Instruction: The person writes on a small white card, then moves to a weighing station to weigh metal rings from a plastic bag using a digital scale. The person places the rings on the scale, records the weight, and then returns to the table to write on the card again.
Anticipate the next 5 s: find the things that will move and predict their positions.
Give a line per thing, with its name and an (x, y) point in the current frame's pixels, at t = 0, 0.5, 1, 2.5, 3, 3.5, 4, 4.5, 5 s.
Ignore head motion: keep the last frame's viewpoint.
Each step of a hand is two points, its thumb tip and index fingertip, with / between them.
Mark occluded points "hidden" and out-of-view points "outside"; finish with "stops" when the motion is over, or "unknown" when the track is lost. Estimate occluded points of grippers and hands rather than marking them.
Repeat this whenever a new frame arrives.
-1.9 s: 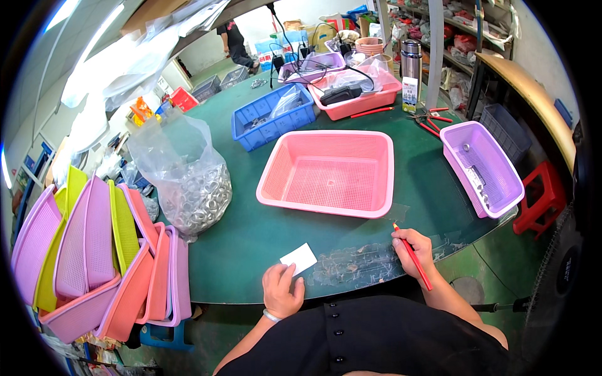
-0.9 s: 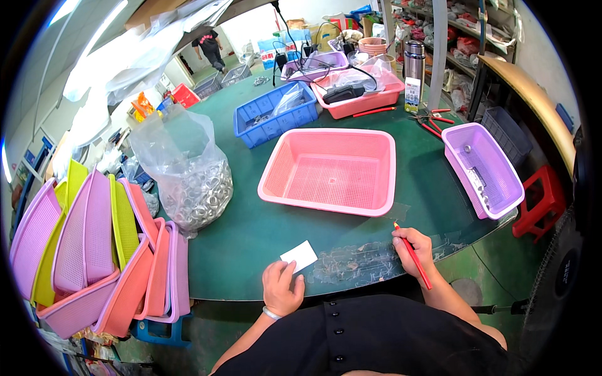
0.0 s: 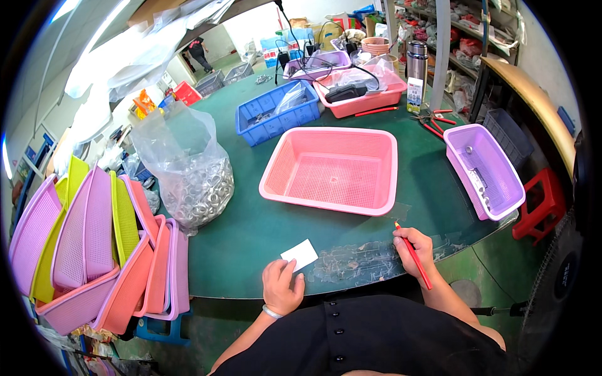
small white card: (299, 256) (299, 256) (299, 256) (299, 256) (299, 256) (286, 261) (288, 257) (290, 254) (292, 250)
red pen: (414, 256) (412, 256) hidden hidden (396, 258) outside outside hidden hidden

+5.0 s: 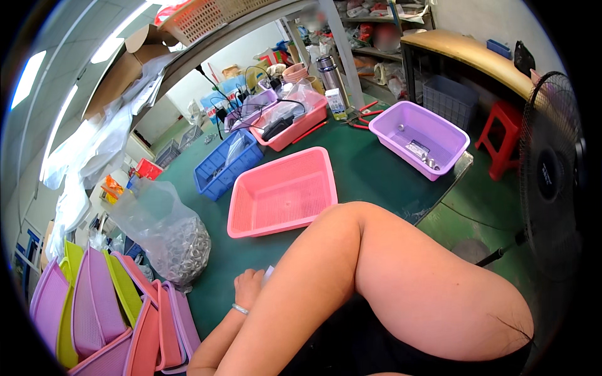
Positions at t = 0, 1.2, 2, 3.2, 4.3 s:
red pen: hidden (318, 257) (305, 268) stops
left hand: (266, 283)/(262, 272) (263, 286)/(256, 277) (271, 299)/(263, 290) stops
right hand: outside (296, 260)/(290, 255) (286, 276)/(282, 272) stops

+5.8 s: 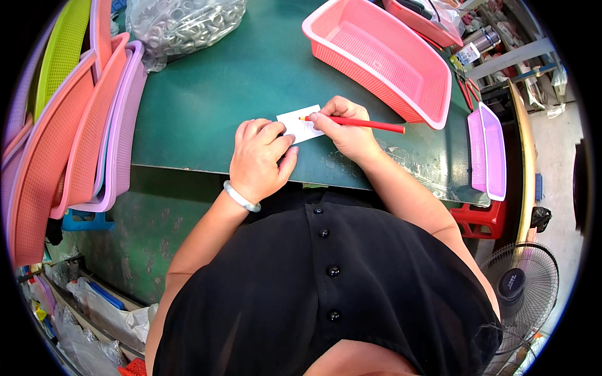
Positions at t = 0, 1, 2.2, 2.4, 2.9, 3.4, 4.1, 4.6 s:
small white card: (301, 124) hidden hidden (302, 123) (312, 123) (315, 124) (312, 123) (303, 123)
red pen: (354, 122) (358, 126) (365, 127) (360, 140) (390, 155) (470, 51) (417, 37) hidden
right hand: (312, 120)/(318, 122) (318, 121)/(327, 126) (323, 123)/(333, 128) (323, 128)/(333, 134) (360, 139)/(358, 129) (476, 64)/(474, 61) (433, 52)/(431, 49) (431, 56)/(427, 43)

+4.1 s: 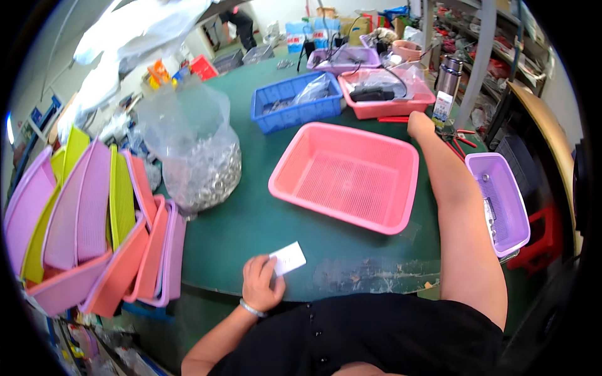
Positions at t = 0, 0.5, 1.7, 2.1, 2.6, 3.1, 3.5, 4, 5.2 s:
small white card: (287, 258) (286, 254) hidden hidden (205, 160) stops
left hand: (278, 278)/(273, 261) (274, 263)/(266, 245) (175, 97)/(178, 87) (177, 123)/(176, 123) (169, 124)/(175, 117) (190, 150)/(201, 128) (246, 215)/(258, 191) (263, 234)/(276, 211) (249, 250)/(255, 223)
right hand: (415, 126)/(413, 123) (389, 150)/(384, 137) (400, 274)/(400, 270) (389, 280)/(391, 271) (385, 281)/(389, 274) (392, 287)/(395, 280) (498, 223)/(498, 202) (483, 241)/(482, 229) (504, 224)/(502, 216)

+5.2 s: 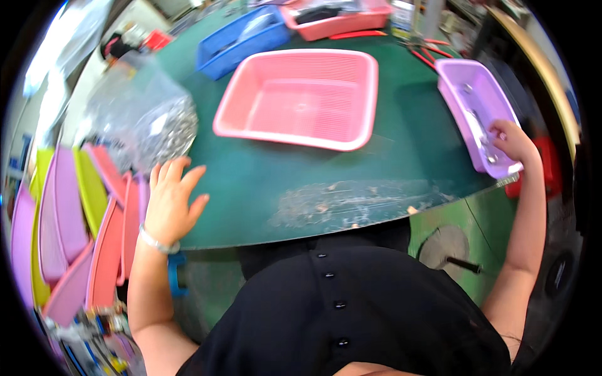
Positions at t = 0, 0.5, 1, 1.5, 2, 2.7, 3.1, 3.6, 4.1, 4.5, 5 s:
small white card: (158, 125) (158, 125) (158, 125) (158, 125) (158, 125) (159, 120) (165, 130) (168, 170) (205, 167) (224, 151) (201, 156)
clear plastic bag of metal rings: (143, 116) (143, 116) (157, 109) (153, 114) (149, 117) (157, 109) (160, 112) (178, 135) (175, 153) (192, 128) (175, 137)
empty pink plastic basket: (299, 100) (299, 100) (347, 91) (337, 96) (344, 94) stops
left hand: (201, 198)/(199, 168) (158, 118)/(103, 118) (132, 109)/(132, 113) (122, 111)/(120, 110) (142, 125)/(114, 131) (134, 110)/(139, 110) (137, 108)/(141, 111) (125, 136)/(133, 141) (150, 184)/(131, 162) (184, 156)/(183, 140) (142, 164)/(143, 151)
right hand: (497, 142)/(493, 131) (361, 154)/(351, 130) (419, 145)/(423, 134) (391, 142)/(390, 117) (214, 92)/(218, 76) (195, 110)/(204, 102) (221, 84)/(223, 70) (204, 67)/(235, 40) (211, 98)/(215, 93) (230, 84)/(237, 82) (213, 69)/(211, 73)

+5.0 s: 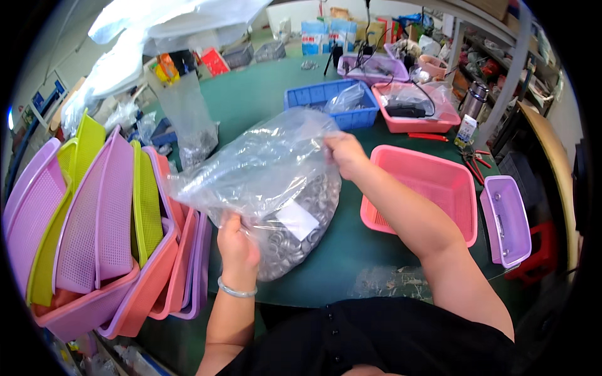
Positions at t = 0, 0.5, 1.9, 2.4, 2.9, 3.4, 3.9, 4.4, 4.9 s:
clear plastic bag of metal rings: (269, 191) (261, 193) (265, 258) (336, 335) outside hidden hidden hidden hidden
left hand: (234, 208)/(237, 194) (211, 219)/(211, 199) (201, 229)/(208, 237) (259, 232)/(246, 276) outside unknown
right hand: (324, 139)/(320, 142) (345, 139)/(335, 134) (348, 263)/(339, 257) (431, 348)/(432, 340) unknown

